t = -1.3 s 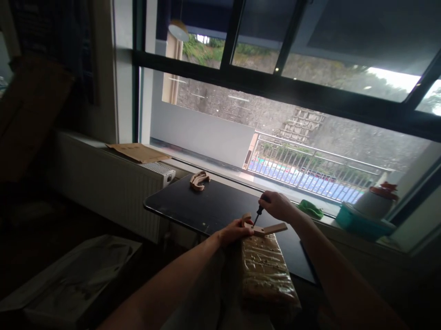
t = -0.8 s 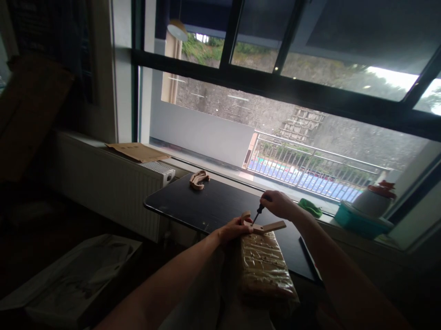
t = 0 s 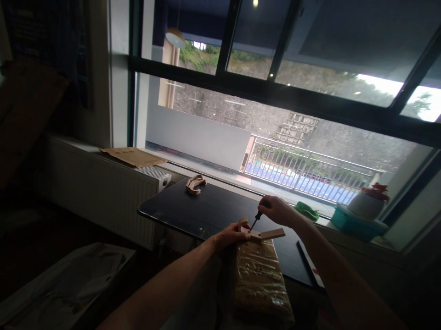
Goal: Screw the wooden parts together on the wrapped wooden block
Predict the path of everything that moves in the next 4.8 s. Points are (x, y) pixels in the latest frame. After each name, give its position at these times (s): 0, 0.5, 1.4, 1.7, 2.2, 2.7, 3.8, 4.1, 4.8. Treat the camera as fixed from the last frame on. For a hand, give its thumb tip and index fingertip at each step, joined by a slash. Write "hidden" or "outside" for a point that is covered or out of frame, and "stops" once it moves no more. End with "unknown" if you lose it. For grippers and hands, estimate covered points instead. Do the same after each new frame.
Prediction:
black-handled screwdriver: (258, 216) (257, 219) (266, 246) (254, 245) (251, 244) (250, 242) (257, 222) stops
right hand: (259, 207)/(259, 208) (259, 210)/(261, 212) (266, 249)/(266, 245) (256, 252)/(253, 241) (251, 249)/(248, 243) (250, 248)/(246, 245) (258, 212)/(260, 217) (257, 212)/(258, 217) (256, 213)/(257, 214)

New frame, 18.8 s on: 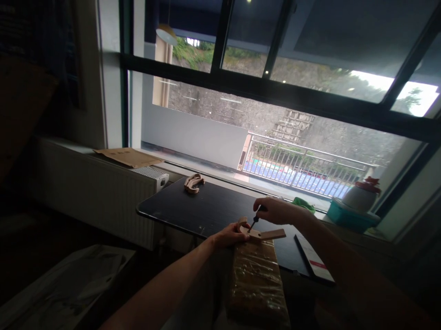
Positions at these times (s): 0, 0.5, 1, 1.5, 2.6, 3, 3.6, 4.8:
left hand: (251, 238)/(251, 230) (251, 239)/(251, 231) (252, 238)/(251, 231) (251, 239)/(251, 231) (252, 239)/(251, 230) (251, 239)/(251, 230) (251, 239)/(250, 230) (245, 248)/(251, 240)

